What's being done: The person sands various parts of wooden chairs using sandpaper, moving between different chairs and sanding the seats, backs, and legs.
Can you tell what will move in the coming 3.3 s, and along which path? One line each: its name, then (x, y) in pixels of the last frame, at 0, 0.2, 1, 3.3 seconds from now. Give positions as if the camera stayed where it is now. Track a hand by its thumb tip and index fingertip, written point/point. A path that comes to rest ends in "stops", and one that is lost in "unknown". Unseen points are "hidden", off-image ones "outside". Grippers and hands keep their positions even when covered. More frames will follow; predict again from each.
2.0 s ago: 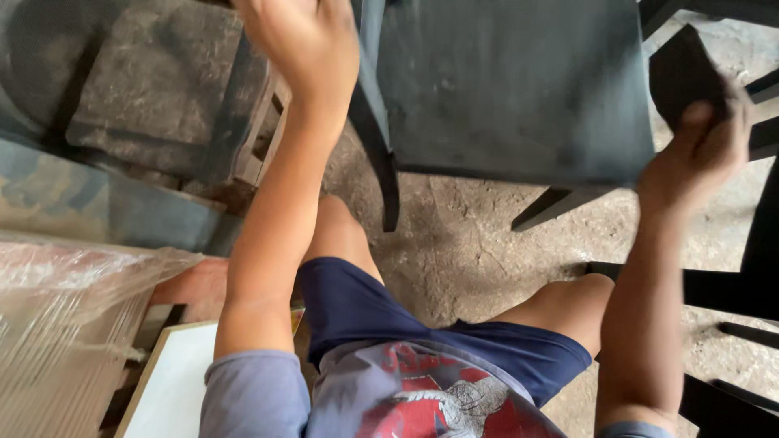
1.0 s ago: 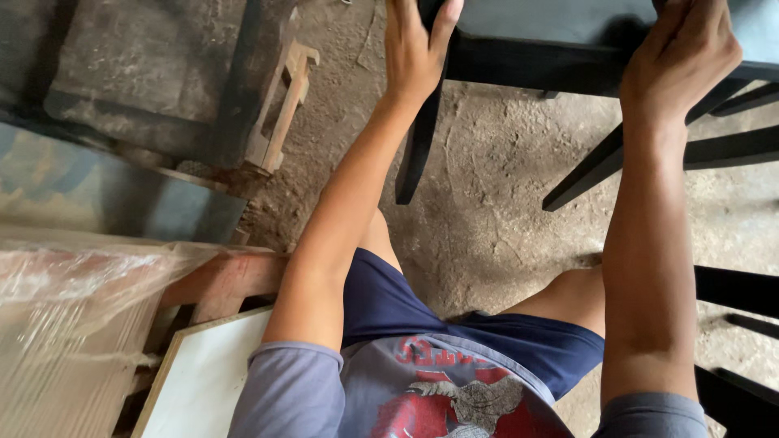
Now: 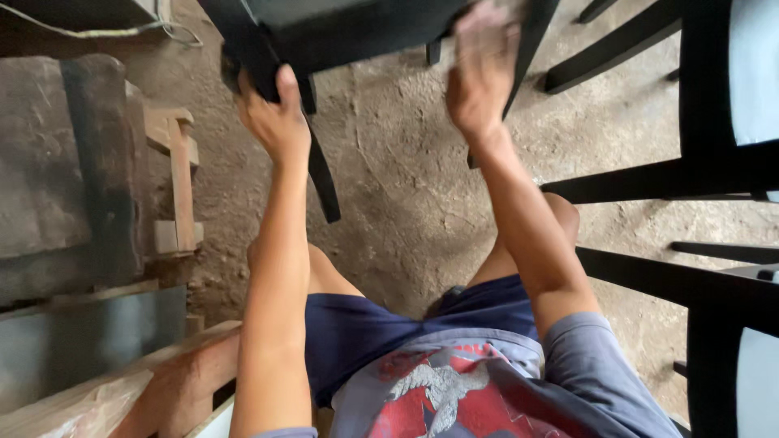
black wooden slat-back chair: (359, 27) (361, 23) (393, 12) hidden
small yellow and grey sandpaper piece: (230, 69) (232, 67) (246, 95) hidden
left hand: (291, 79)/(253, 62) (285, 66)/(254, 56) (293, 100)/(262, 79) unknown
right hand: (457, 56)/(450, 24) (477, 44)/(498, 3) (571, 68)/(588, 33) (328, 147)/(317, 151)

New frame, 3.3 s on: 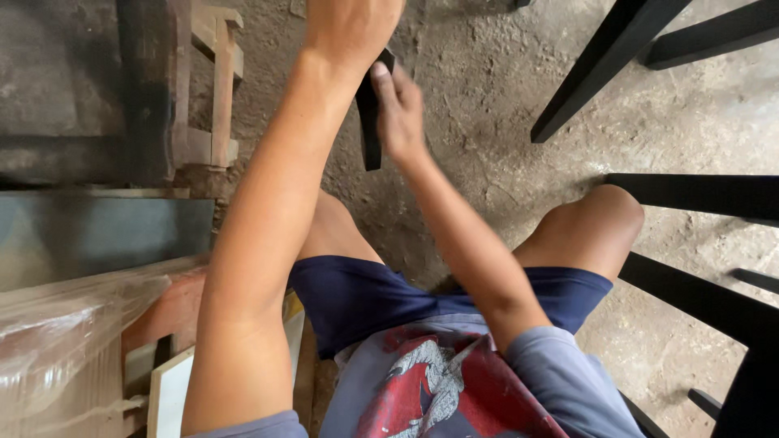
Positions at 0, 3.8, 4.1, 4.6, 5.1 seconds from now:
black wooden slat-back chair: hidden outside outside outside (450, 16)
dark folded sandpaper sheet: hidden (345, 2) outside hidden outside
small yellow and grey sandpaper piece: hidden outside outside outside (283, 50)
right hand: (383, 75)/(368, 79) (357, 59)/(335, 6) (312, 17)/outside unknown

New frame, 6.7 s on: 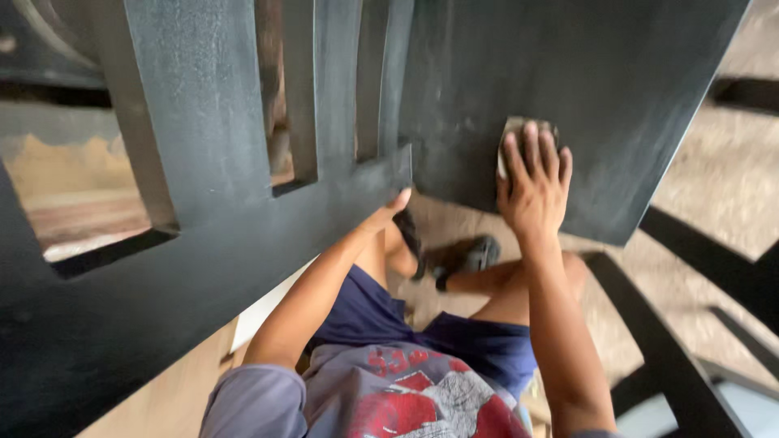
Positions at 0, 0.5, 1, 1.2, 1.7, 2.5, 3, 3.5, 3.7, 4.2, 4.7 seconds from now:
black wooden slat-back chair: (438, 109) (341, 209) (341, 188) (370, 173) (398, 166) (394, 120) (358, 12) hidden hidden hidden (213, 252)
dark folded sandpaper sheet: (526, 140) hidden hidden hidden (411, 140) (401, 38) (632, 331) (525, 367) (510, 396) (538, 400) (565, 404)
left hand: (403, 177)/(391, 160) (381, 223)/(369, 214) (380, 209)/(376, 209) (379, 214)/(370, 209) (386, 223)/(375, 219) (330, 209)/(323, 199) outside/(11, 109) unknown

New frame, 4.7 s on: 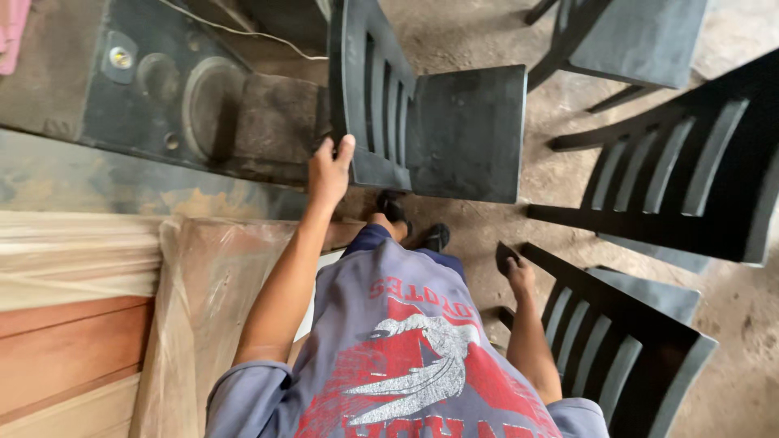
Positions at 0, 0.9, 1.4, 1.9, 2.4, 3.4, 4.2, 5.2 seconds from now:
black wooden slat-back chair: (428, 128) (395, 66) (414, 64) (426, 91) (433, 100) (431, 192) (394, 228) (394, 228)
dark folded sandpaper sheet: (506, 257) (418, 157) (387, 171) (381, 147) (383, 186) (385, 325) (259, 264) (280, 200)
small yellow and grey sandpaper piece: (334, 71) outside outside outside hidden hidden (419, 84) (418, 69)
left hand: (350, 139)/(341, 146) outside outside outside (391, 20)/(378, 40) (403, 103)/(393, 117) (409, 77)/(416, 82) (421, 89)/(431, 102)
right hand: (507, 250)/(512, 252) (417, 162)/(419, 159) (385, 182)/(381, 177) (374, 161)/(368, 152) (376, 191)/(377, 179) (363, 329)/(370, 305) (248, 252)/(254, 267) (264, 189)/(262, 209)

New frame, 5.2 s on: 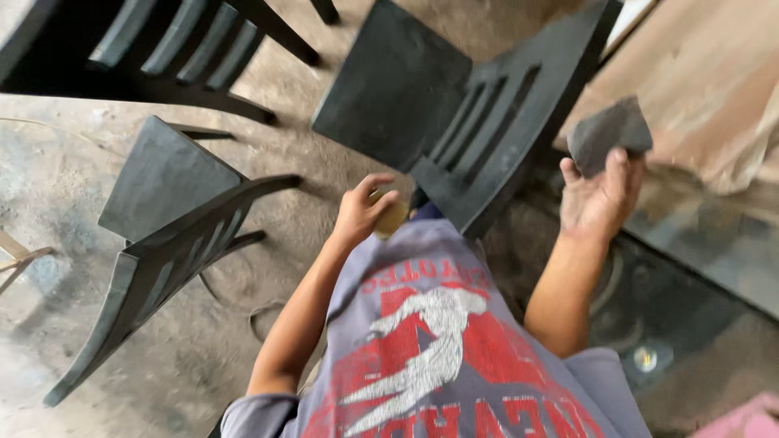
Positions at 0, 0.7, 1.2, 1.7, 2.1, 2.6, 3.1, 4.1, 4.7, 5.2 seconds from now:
dark folded sandpaper sheet: (609, 136) (424, 172) (537, 42) outside outside outside (538, 26) (448, 114) (435, 104) (409, 87)
small yellow and grey sandpaper piece: (389, 214) (372, 166) (393, 113) (408, 51) (427, 39) (428, 30) (432, 34) (426, 31) (355, 12) hidden
left hand: (394, 195)/(389, 180) (373, 158)/(376, 137) (373, 123)/(395, 105) (395, 65)/(403, 59) (424, 88)/(430, 51) (425, 73)/(437, 39) (424, 76)/(435, 50) (425, 78)/(431, 44) (374, 43)/(369, 13) unknown
right hand: (623, 153)/(636, 134) (448, 201)/(446, 183) (540, 55)/(559, 37) unknown

